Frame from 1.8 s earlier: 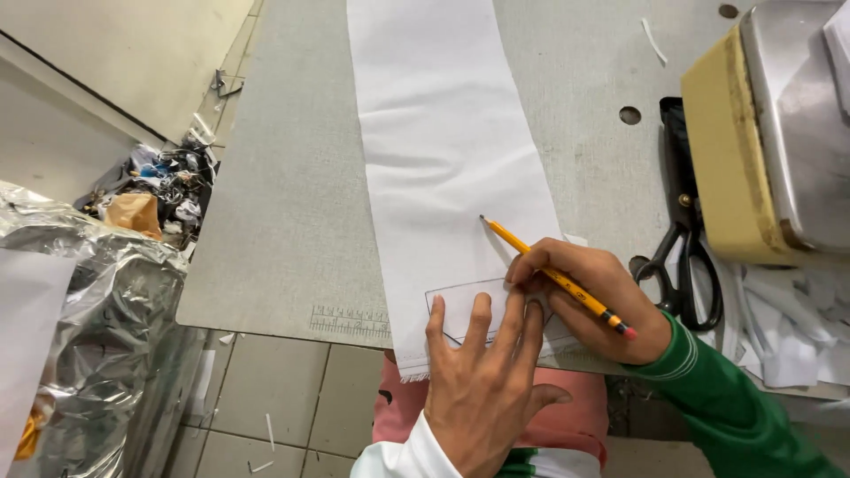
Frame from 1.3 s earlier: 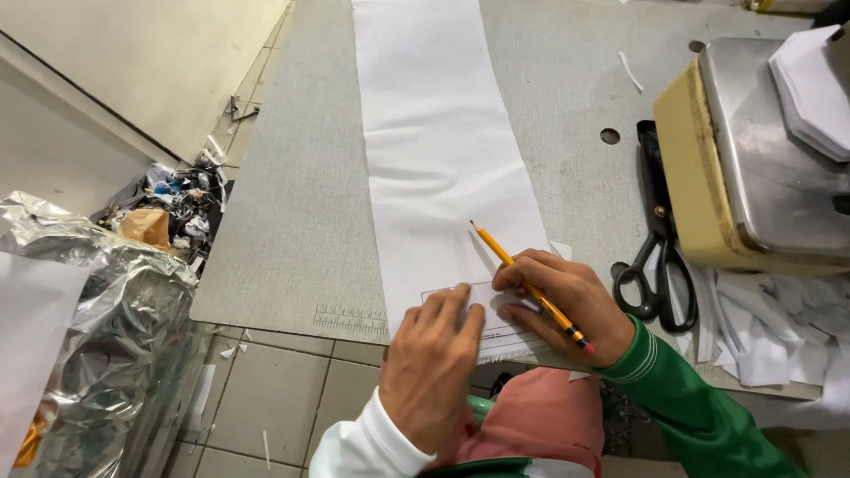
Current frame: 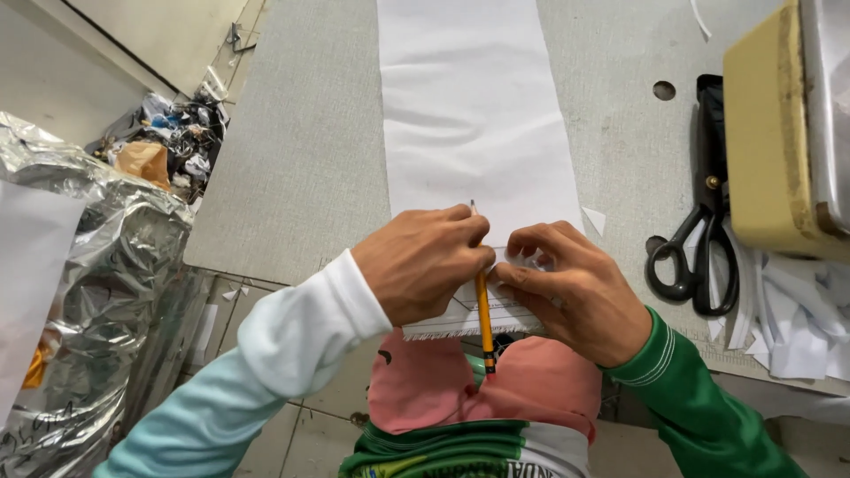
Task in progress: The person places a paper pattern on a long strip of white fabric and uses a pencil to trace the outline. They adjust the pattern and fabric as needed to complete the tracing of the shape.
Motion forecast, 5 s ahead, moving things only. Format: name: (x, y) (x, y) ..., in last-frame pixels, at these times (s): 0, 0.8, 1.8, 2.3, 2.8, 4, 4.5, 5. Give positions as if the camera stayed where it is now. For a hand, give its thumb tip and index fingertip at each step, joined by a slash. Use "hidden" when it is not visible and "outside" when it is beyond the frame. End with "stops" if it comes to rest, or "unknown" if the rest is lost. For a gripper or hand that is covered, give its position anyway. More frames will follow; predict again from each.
yellow pencil: (482, 295) (438, 254) (385, 358) (392, 347) (404, 364) (411, 377) (410, 368) (375, 369)
left hand: (455, 261)/(463, 271) (452, 209)/(427, 233) (404, 293)/(412, 282) (408, 281)/(416, 275) (411, 295)/(423, 286) (414, 309)/(429, 299) (414, 300)/(428, 291) (433, 331)/(444, 331)
right hand: (500, 287)/(491, 275) (544, 280)/(442, 264) (520, 284)/(443, 262) (518, 279)/(438, 262) (518, 286)/(442, 263) (522, 281)/(444, 264) (514, 286)/(444, 264) (523, 284)/(445, 263)

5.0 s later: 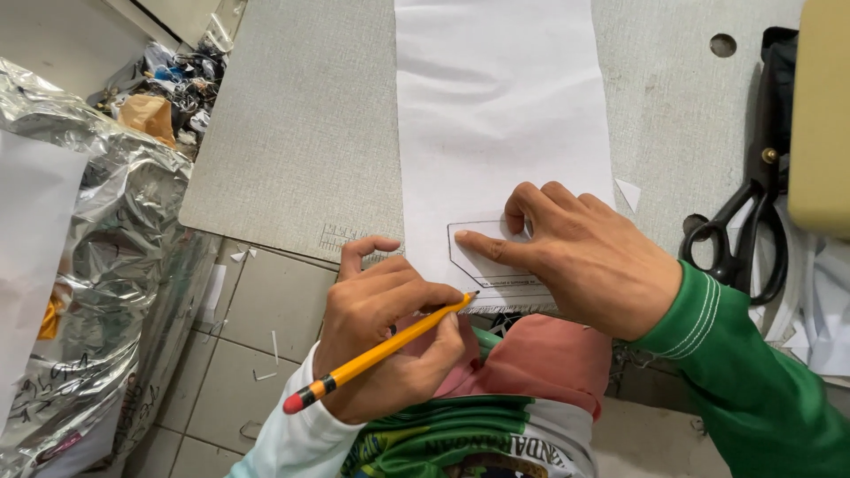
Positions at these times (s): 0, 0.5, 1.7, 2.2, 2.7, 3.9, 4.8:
yellow pencil: (382, 351) (389, 326) (385, 289) (374, 270) (364, 243) (404, 284) (438, 276)
left hand: (446, 312)/(459, 313) (452, 304)/(461, 303) (449, 292)/(451, 293) (444, 284)/(440, 284) (441, 267)/(430, 272) (450, 236)/(462, 227) (479, 242)/(490, 220)
right hand: (545, 263)/(461, 237) (542, 265)/(462, 241) (536, 273)/(462, 239) (536, 271)/(462, 240) (546, 261)/(460, 239) (535, 251)/(454, 236) (537, 248)/(523, 252)

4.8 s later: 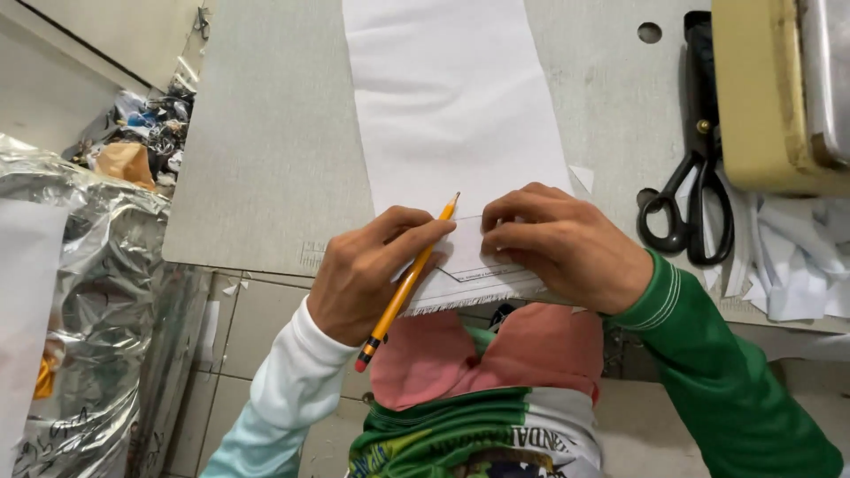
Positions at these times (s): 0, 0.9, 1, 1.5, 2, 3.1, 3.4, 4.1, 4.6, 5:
yellow pencil: (408, 281) (428, 298) (423, 298) (426, 302) (568, 300) (564, 350) (561, 344) stops
left hand: (442, 244)/(449, 223) (461, 260)/(470, 259) (456, 258)/(471, 254) (438, 258)/(470, 240) (422, 254)/(510, 267) (430, 255)/(519, 261) (432, 258)/(520, 263) (449, 261)/(505, 268) (444, 255)/(507, 269) (444, 252)/(503, 267)
right hand: (500, 243)/(487, 249) (516, 241)/(476, 228) (524, 243)/(480, 234) (506, 245)/(492, 246) (654, 335)/(626, 297) (562, 281)/(536, 257) (554, 281)/(535, 269) (550, 278)/(526, 261) (543, 279)/(524, 263) (543, 281)/(522, 262)

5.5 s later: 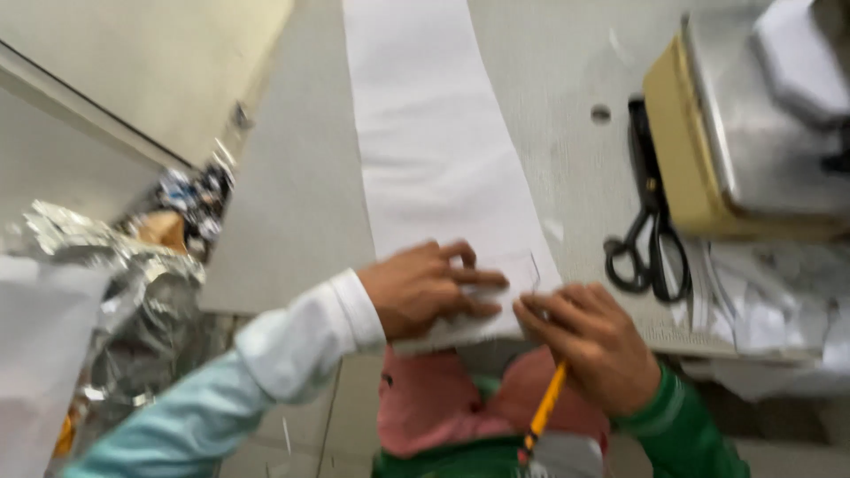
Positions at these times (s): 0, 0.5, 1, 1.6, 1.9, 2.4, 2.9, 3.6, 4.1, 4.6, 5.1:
yellow pencil: (552, 390) (564, 392) (688, 346) (635, 320) (625, 318) (583, 325) (603, 325) (552, 336) (613, 325) (652, 323) (594, 296)
left hand: (450, 309)/(499, 313) (462, 312)/(500, 311) (464, 304)/(500, 313) (465, 312)/(499, 310) (470, 309)/(497, 313) (465, 304)/(492, 322) (462, 297)/(501, 319) (469, 307)/(479, 321) (459, 295)/(498, 322) (453, 312)/(495, 313) (471, 304)/(462, 255)
right hand: (542, 324)/(518, 310) (549, 322)/(521, 313) (636, 309)/(625, 308) (545, 311)/(551, 314) (533, 310)/(546, 313) (491, 317)/(501, 321) (513, 313)/(522, 319) (465, 329)/(478, 331) (519, 313)/(534, 315) (591, 284)/(584, 254) (553, 263)/(538, 252)

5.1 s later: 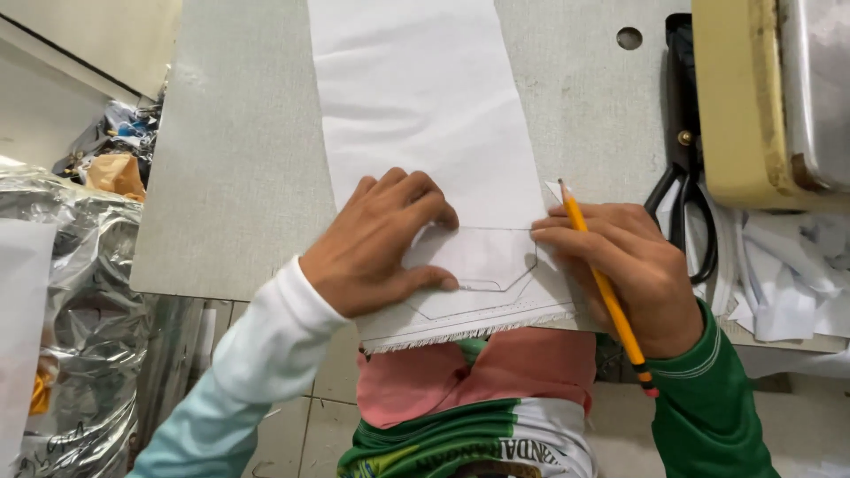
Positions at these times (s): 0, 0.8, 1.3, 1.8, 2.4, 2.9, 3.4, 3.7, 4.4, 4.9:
yellow pencil: (607, 288) (609, 281) (580, 182) (558, 157) (525, 209) (524, 222) (499, 209) (497, 187) (498, 156) (521, 144)
paper pattern piece: (470, 259) (455, 166) (472, 197) (481, 162) (478, 224) (483, 225) (463, 211) (468, 182) (483, 178) (503, 174)
long white fabric strip: (420, 106) (420, 106) (420, 106) (446, 55) (425, 75) (401, 80) (383, 69) (423, 28) (470, 43) (470, 43)
left hand: (458, 286)/(448, 227) (477, 210)/(459, 165) (438, 185)/(484, 170) (466, 134)/(495, 122) (386, 33)/outside (345, 47)/outside (307, 27)/outside outside (404, 147)/(425, 80) (444, 185)/(441, 52)
right hand: (559, 244)/(542, 230) (569, 240)/(549, 218) (517, 161)/(512, 136) (531, 156)/(525, 110) (514, 197)/(494, 171) (517, 204)/(483, 180) (500, 208)/(475, 172) (504, 198)/(489, 151) (521, 166)/(498, 132) (526, 181)/(537, 144)

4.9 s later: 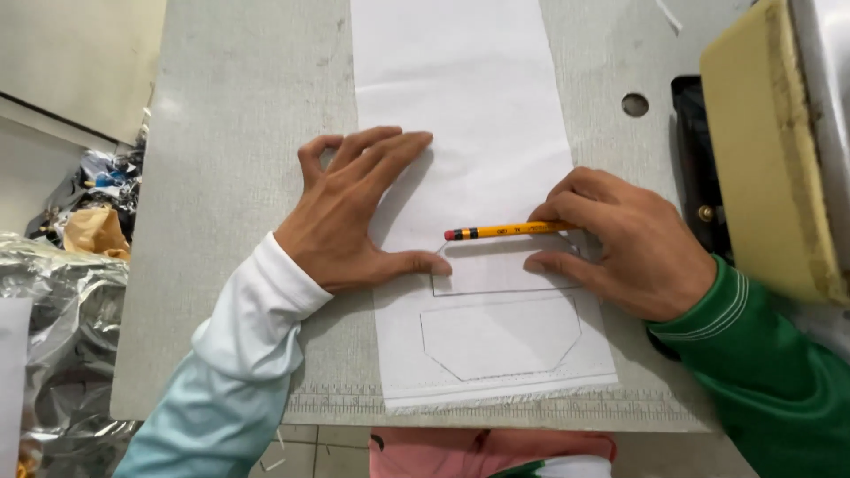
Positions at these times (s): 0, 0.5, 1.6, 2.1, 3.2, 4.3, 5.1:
yellow pencil: (521, 228) (520, 249) (514, 262) stops
paper pattern piece: (505, 263) (496, 270) (487, 277) stops
left hand: (444, 284)/(430, 147) (441, 289)/(438, 172) (425, 299)/(437, 174) stops
right hand: (530, 268)/(538, 227) (538, 285)/(522, 234) (551, 276)/(516, 236) stops

